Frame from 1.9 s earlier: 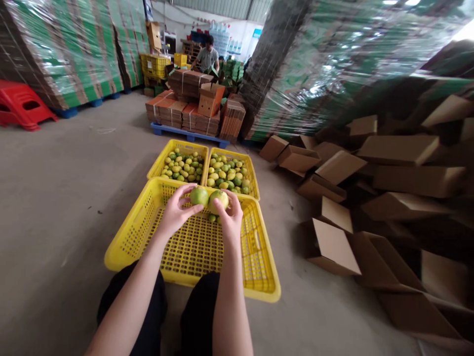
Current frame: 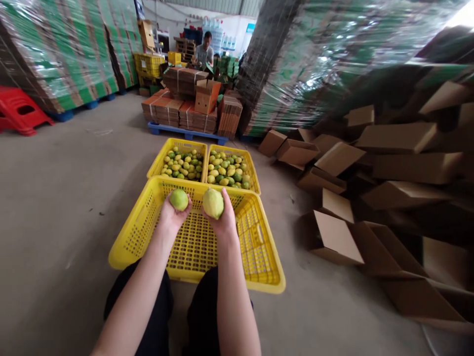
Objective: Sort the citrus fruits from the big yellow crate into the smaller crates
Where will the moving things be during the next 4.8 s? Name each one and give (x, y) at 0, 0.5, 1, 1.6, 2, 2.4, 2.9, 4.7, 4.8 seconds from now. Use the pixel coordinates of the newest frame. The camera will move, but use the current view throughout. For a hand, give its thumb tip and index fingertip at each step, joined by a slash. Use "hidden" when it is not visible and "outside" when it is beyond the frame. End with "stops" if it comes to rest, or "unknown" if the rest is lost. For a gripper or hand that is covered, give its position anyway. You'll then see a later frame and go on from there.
small green-yellow citrus fruit: (179, 200) (174, 196) (183, 192) (193, 190) (201, 189) (196, 193) (195, 190) hidden hidden
large green-yellow citrus fruit: (213, 204) (211, 197) (214, 198) (215, 197) (218, 192) (212, 197) (223, 199) (249, 233) (248, 215)
left hand: (174, 192)/(179, 189) (168, 188)/(174, 187) (175, 188)/(195, 187) (200, 193)/(192, 182) (197, 191)/(194, 184) (194, 186)/(198, 185) (198, 190)/(195, 182) (158, 254)/(150, 259) (158, 253)/(150, 259)
right hand: (220, 186)/(212, 192) (215, 193)/(212, 192) (219, 186)/(208, 192) (219, 189)/(227, 186) (214, 192)/(224, 181) (214, 189)/(213, 188) (233, 187)/(226, 188) (261, 206)/(263, 212) (259, 194)/(260, 201)

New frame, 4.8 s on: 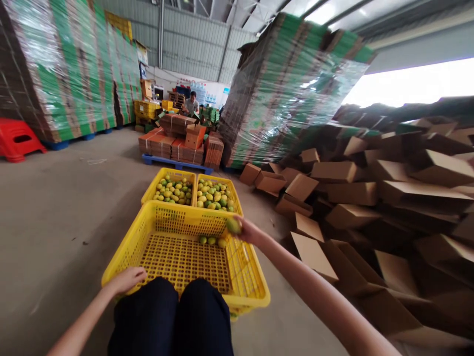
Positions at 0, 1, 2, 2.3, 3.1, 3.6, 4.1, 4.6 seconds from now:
deep yellow lemon: hidden hidden hidden hidden (233, 307) (223, 292) (216, 282) (173, 292)
left hand: (151, 272)/(141, 281) (85, 301)/(89, 290) (167, 294)/(178, 287) (176, 287)/(179, 285) (155, 350)/(167, 338) (173, 332)/(171, 331) (176, 302)/(176, 296) (172, 286)/(177, 282)

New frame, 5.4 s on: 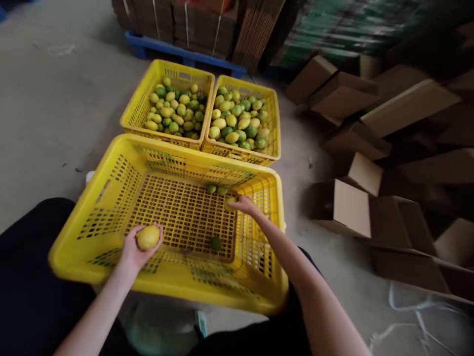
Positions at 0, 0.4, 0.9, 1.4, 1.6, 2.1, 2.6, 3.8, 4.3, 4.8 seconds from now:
deep yellow lemon: (148, 237) (118, 265) (131, 335) (162, 320) (159, 317) (160, 338) (161, 317) (190, 271) (212, 298) (225, 336)
pale greenish-yellow lemon: (231, 203) (258, 346) outside outside outside (204, 352) (202, 337) (214, 299) outside (171, 336)
left hand: (149, 228)/(153, 222) (121, 239)/(138, 231) (156, 332)/(165, 259) (169, 321)/(181, 266) (167, 320)/(181, 266) (171, 320)/(182, 289) (172, 300)/(180, 282) (201, 266)/(195, 228) (197, 274)/(200, 226) (194, 306)/(193, 241)
right hand: (228, 205)/(232, 204) (264, 292)/(248, 270) (194, 351)/(218, 263) (192, 321)/(212, 263) (191, 323)/(208, 255) (196, 296)/(212, 253) (200, 280)/(208, 251) (217, 244)/(204, 233) (221, 256)/(193, 256) (246, 282)/(209, 269)

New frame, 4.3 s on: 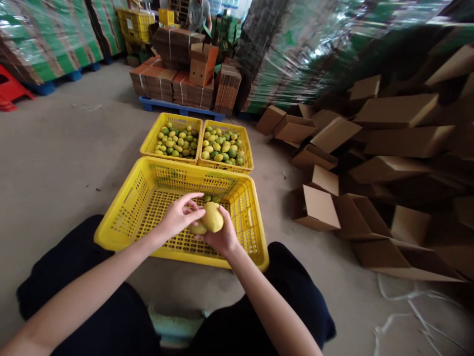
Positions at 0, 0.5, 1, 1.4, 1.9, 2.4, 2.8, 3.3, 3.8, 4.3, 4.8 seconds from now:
deep yellow lemon: (213, 218) (219, 220) (216, 207) (216, 208) (216, 203) (206, 212) (212, 212) (217, 205) (217, 204) (221, 205) (220, 212)
pale greenish-yellow lemon: (198, 225) (197, 219) (193, 202) (193, 204) (191, 201) (181, 208) (185, 206) (190, 197) (190, 197) (196, 200) (195, 209)
left hand: (204, 211)/(203, 196) (203, 234)/(199, 207) (193, 209)/(197, 191) (190, 209)/(199, 192) (195, 215)/(192, 191) (184, 196)/(192, 203) (182, 195)/(197, 203) (193, 187)/(197, 194) (200, 210)/(195, 186) (194, 209)/(204, 190) (205, 217)/(196, 194)
right hand: (216, 205)/(201, 210) (228, 207)/(210, 208) (202, 215)/(224, 197) (204, 214)/(221, 198) (206, 212)/(221, 198) (212, 205)/(207, 199) (218, 202)/(205, 210) (221, 198)/(215, 199) (214, 212)/(222, 190) (213, 214)/(223, 200) (224, 202)/(219, 200)

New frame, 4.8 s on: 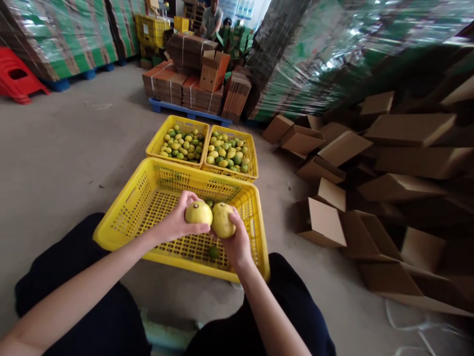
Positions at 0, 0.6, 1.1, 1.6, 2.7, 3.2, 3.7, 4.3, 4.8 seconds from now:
deep yellow lemon: (224, 221) (219, 215) (220, 234) (219, 242) (228, 231) (229, 228) (223, 217) (225, 210) (227, 203)
pale greenish-yellow lemon: (199, 215) (194, 207) (186, 223) (186, 232) (180, 208) (186, 214) (196, 209) (200, 203) (202, 200)
left hand: (208, 224)/(200, 199) (189, 194)/(198, 195) (193, 200)/(198, 214) (190, 204)/(206, 232) (180, 192)/(188, 197) (186, 200)/(193, 202) (191, 200)/(205, 204) (208, 214)/(201, 192) (202, 211)/(202, 187)
right hand: (229, 211)/(223, 208) (232, 203)/(221, 203) (224, 213)/(211, 218) (229, 226)/(210, 227) (239, 217)/(221, 218) (237, 213)/(225, 214) (230, 209)/(224, 208) (217, 213)/(229, 203) (225, 214)/(235, 198)

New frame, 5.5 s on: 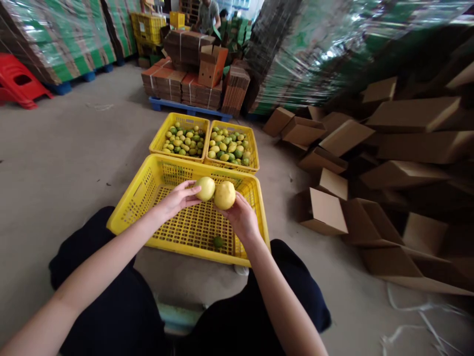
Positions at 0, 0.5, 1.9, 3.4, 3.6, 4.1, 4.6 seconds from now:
deep yellow lemon: (224, 195) (225, 203) (222, 250) (235, 187) (249, 144) (244, 139) (244, 139)
pale greenish-yellow lemon: (205, 188) (204, 196) (190, 285) hidden hidden hidden hidden
left hand: (202, 187)/(201, 184) (207, 192)/(210, 191) (188, 269)/(191, 269) (158, 227)/(159, 233) (158, 227)/(159, 222) (157, 230)/(158, 235) (177, 228)/(176, 226)
right hand: (235, 193)/(229, 190) (230, 194)/(222, 195) (231, 245)/(226, 235) (243, 183)/(231, 189) (259, 168)/(249, 171) (242, 206)/(240, 207) (226, 207)/(226, 205)

